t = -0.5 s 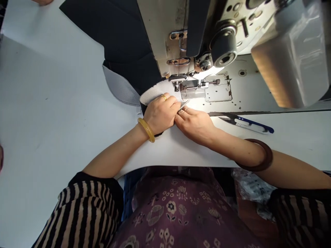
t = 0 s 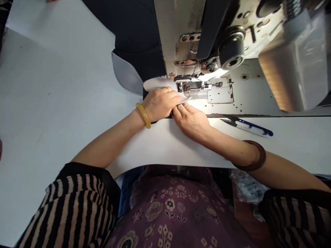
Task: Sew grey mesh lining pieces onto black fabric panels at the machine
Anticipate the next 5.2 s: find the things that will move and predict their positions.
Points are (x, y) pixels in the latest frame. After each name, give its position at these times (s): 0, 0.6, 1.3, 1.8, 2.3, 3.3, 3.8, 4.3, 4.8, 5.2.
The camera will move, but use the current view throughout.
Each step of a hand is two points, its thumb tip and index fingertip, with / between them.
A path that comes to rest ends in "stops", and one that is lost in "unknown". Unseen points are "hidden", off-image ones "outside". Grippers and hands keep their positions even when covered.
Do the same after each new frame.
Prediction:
black fabric panel with grey mesh lining: (140, 41) (139, 40) (141, 42) (140, 45) (140, 41) (141, 51) (141, 52) (143, 37) (144, 33) (145, 21)
right hand: (178, 113)/(174, 106) (176, 115)/(171, 106) (181, 120)/(173, 110) (190, 108)/(184, 100) (190, 110)/(185, 103) (190, 108)/(180, 103) (190, 108)/(182, 103) (190, 109)/(185, 103) (190, 105)/(186, 96) (191, 105)/(186, 97)

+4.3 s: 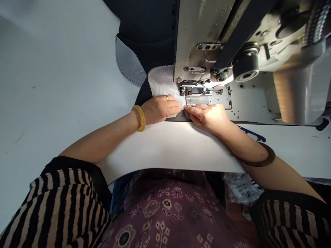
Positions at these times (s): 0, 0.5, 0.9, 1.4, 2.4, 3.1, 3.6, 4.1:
black fabric panel with grey mesh lining: (147, 36) (149, 32) (151, 20) outside (147, 7) (148, 18) (148, 15) hidden
right hand: (190, 112)/(184, 106) (191, 109)/(186, 99) (191, 109)/(186, 101) (189, 113)/(184, 110) (189, 114)/(184, 108) (189, 113)/(186, 109) (188, 109)/(187, 112) (212, 80)/(196, 105)

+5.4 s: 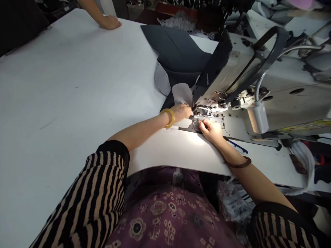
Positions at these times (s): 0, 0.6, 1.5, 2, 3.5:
black fabric panel with grey mesh lining: (178, 61) (148, 95) (151, 93) (117, 119) (128, 115)
left hand: (185, 112)/(185, 116) (151, 175)/(159, 172) (152, 122)/(153, 109) (137, 153)/(131, 136) (163, 133)/(168, 125)
right hand: (199, 122)/(206, 128) (198, 123)/(204, 128) (175, 145)/(174, 141) (165, 166)/(162, 160) (173, 121)/(174, 116)

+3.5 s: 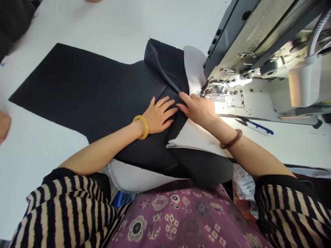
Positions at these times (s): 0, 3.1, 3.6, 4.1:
right hand: (182, 106)/(183, 100) (163, 183)/(170, 178) outside outside

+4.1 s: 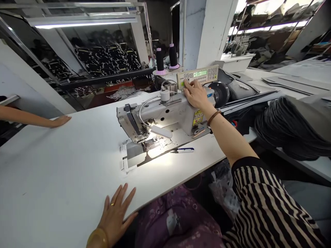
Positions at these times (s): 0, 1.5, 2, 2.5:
right hand: (183, 88)/(184, 81) outside unknown

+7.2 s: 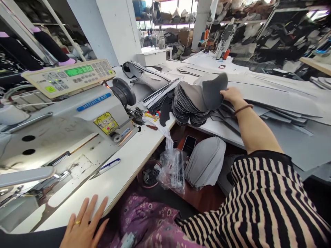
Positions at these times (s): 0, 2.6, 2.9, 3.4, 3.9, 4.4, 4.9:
rounded black fabric piece: (212, 90) hidden hidden hidden outside outside outside

